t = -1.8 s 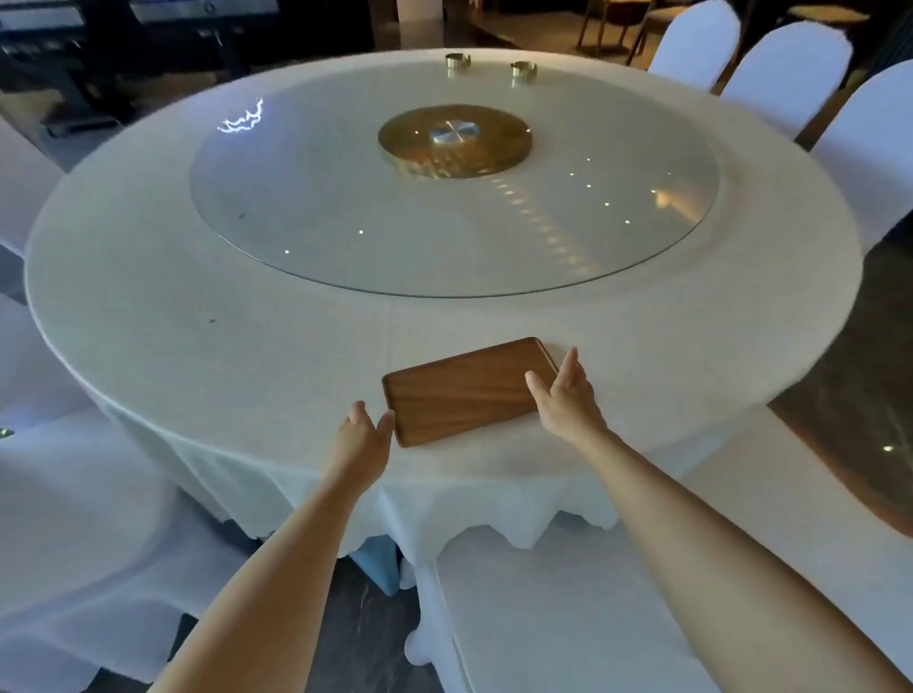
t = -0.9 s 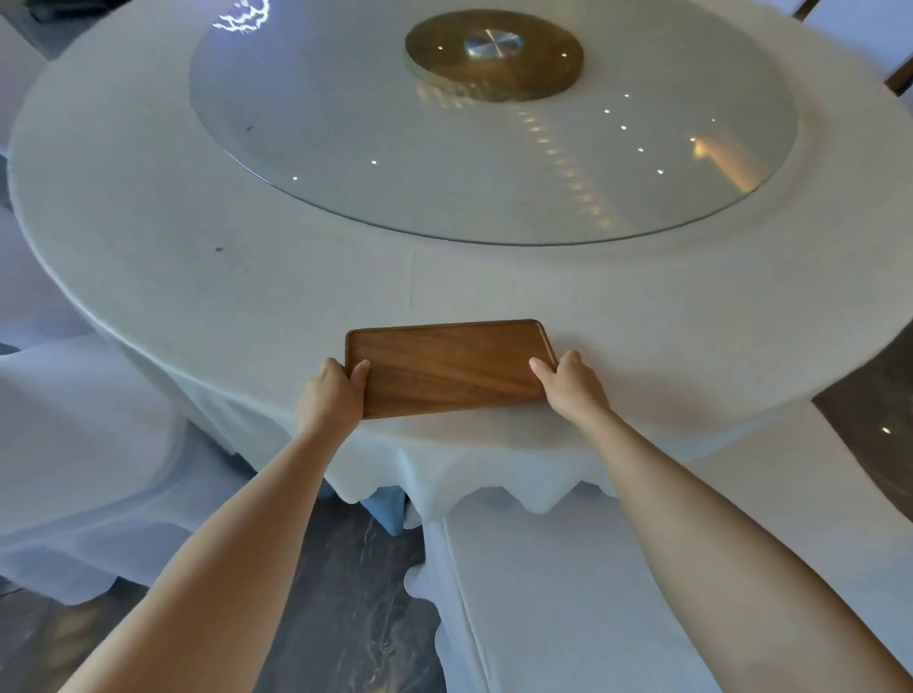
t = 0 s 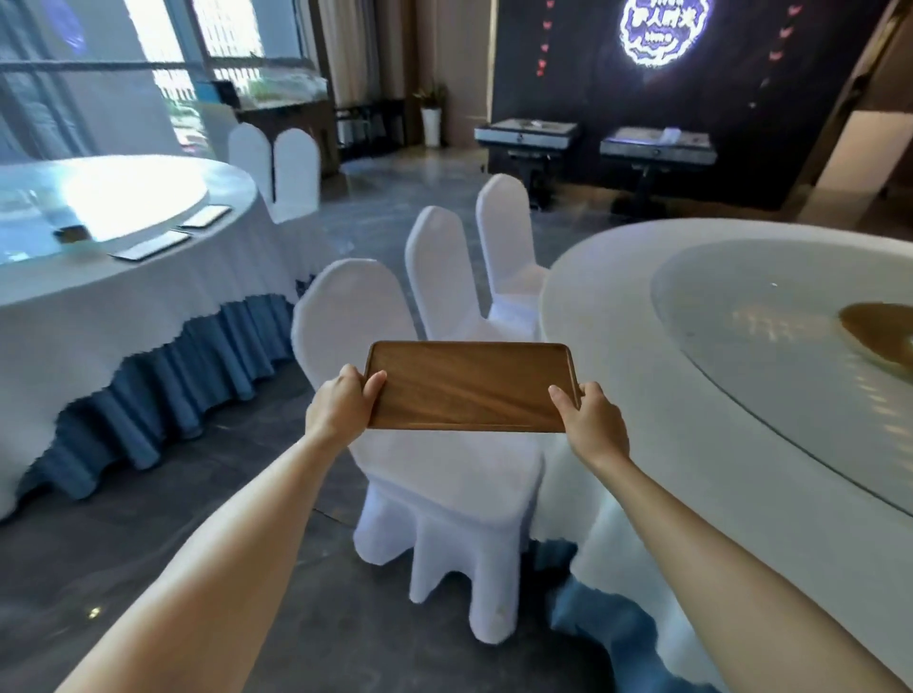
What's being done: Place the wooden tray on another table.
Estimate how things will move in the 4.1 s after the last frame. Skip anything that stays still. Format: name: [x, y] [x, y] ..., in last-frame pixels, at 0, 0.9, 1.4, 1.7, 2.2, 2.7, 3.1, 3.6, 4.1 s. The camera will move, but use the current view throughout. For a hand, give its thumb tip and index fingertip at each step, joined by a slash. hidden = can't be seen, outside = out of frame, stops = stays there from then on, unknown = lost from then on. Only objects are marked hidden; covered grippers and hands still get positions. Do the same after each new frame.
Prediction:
light brown wooden tray: [471, 386] [37, 281] outside [7, 231] [101, 229] [149, 236] [154, 241] stops
left hand: [378, 365]/[356, 385] outside outside outside [54, 234]/[53, 251] [105, 243]/[108, 258] [112, 252]/[116, 265] stops
right hand: [555, 383]/[573, 395] [112, 261]/[145, 265] [53, 232]/[83, 240] [60, 217]/[88, 224] [140, 218]/[161, 223] [188, 223]/[197, 232] stops

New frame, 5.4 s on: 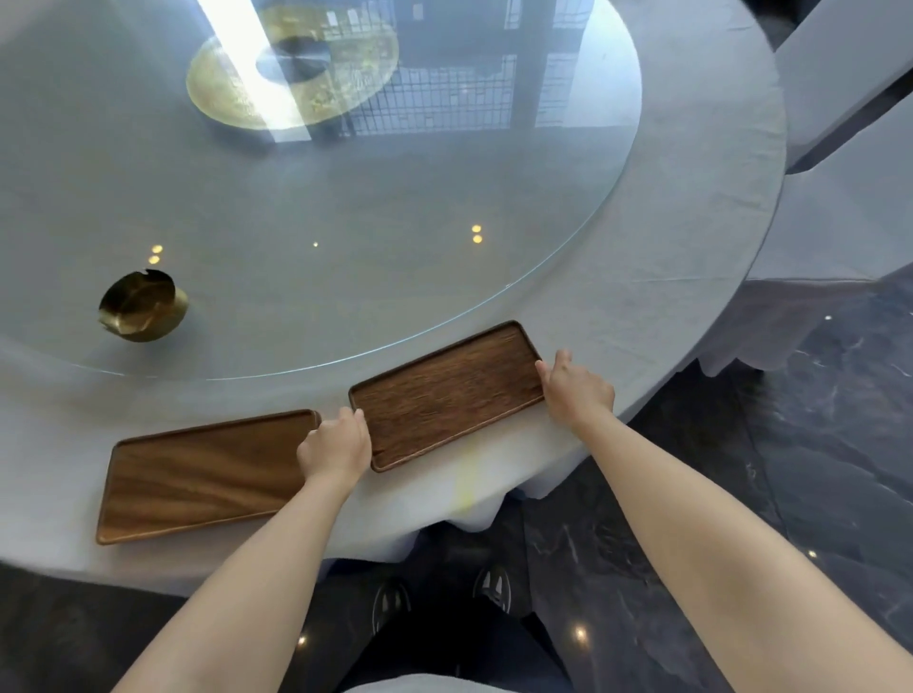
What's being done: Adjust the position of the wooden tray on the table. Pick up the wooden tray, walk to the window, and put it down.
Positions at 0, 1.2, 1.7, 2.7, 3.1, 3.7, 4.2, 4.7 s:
dark brown wooden tray: [448, 394] [238, 433] [213, 469] [217, 473] [226, 469] [248, 455] [418, 411] [882, 413]
left hand: [354, 405]/[346, 422] [116, 446]/[111, 467] [100, 466]/[93, 483] [106, 472]/[106, 488] [128, 465]/[131, 494] [164, 449]/[165, 477] [343, 377]/[318, 411] [801, 342]/[729, 368]
right hand: [543, 358]/[564, 361] [338, 402]/[361, 424] [304, 453]/[328, 473] [305, 465]/[328, 482] [302, 447]/[333, 458] [329, 441]/[353, 464] [528, 429]/[533, 449] outside

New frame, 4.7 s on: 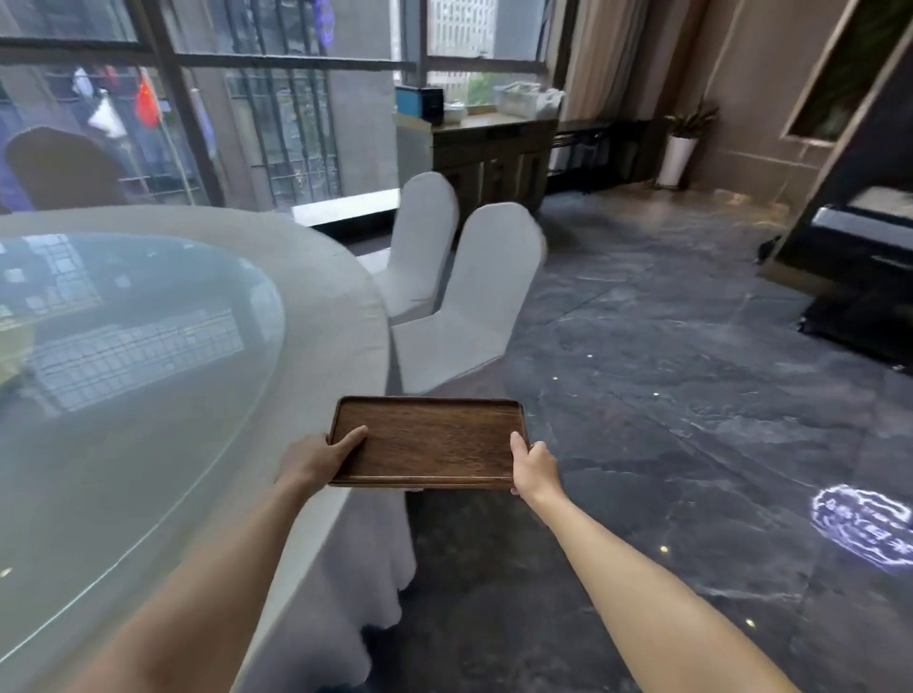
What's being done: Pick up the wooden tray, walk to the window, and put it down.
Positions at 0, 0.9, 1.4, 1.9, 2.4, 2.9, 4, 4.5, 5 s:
dark brown wooden tray: [428, 442] [610, 249] [615, 213] [598, 174] [577, 146] [560, 131] [517, 113] [493, 113] [474, 114]
left hand: [366, 426]/[336, 464] [573, 235]/[555, 250] [589, 202]/[576, 216] [578, 167]/[568, 180] [560, 139]/[553, 150] [547, 126]/[542, 136] [508, 110]/[505, 117] [484, 111]/[483, 119] [465, 113]/[462, 120]
right hand: [515, 430]/[518, 454] [666, 250]/[669, 272] [656, 210]/[657, 227] [629, 169]/[630, 183] [603, 142]/[605, 153] [580, 127]/[581, 136] [531, 108]/[530, 115] [504, 109]/[504, 116] [483, 109]/[485, 114]

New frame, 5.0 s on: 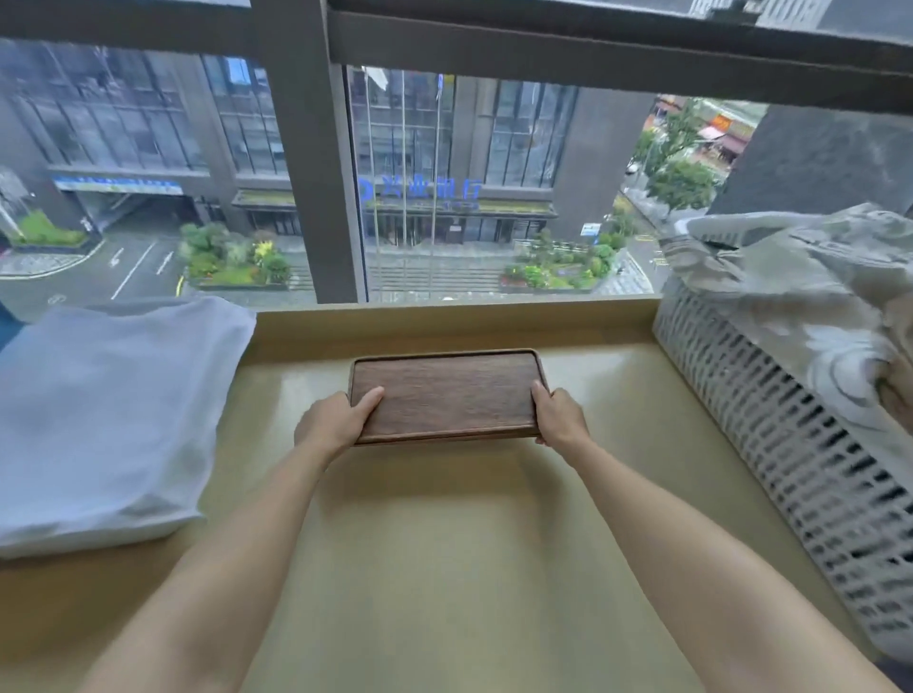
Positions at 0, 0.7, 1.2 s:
dark brown wooden tray: [448, 396] [451, 357] [450, 356]
left hand: [376, 388]/[351, 418] [391, 347]/[366, 374] [389, 340]/[363, 368]
right hand: [534, 379]/[538, 405] [526, 338]/[529, 359] [535, 340]/[529, 348]

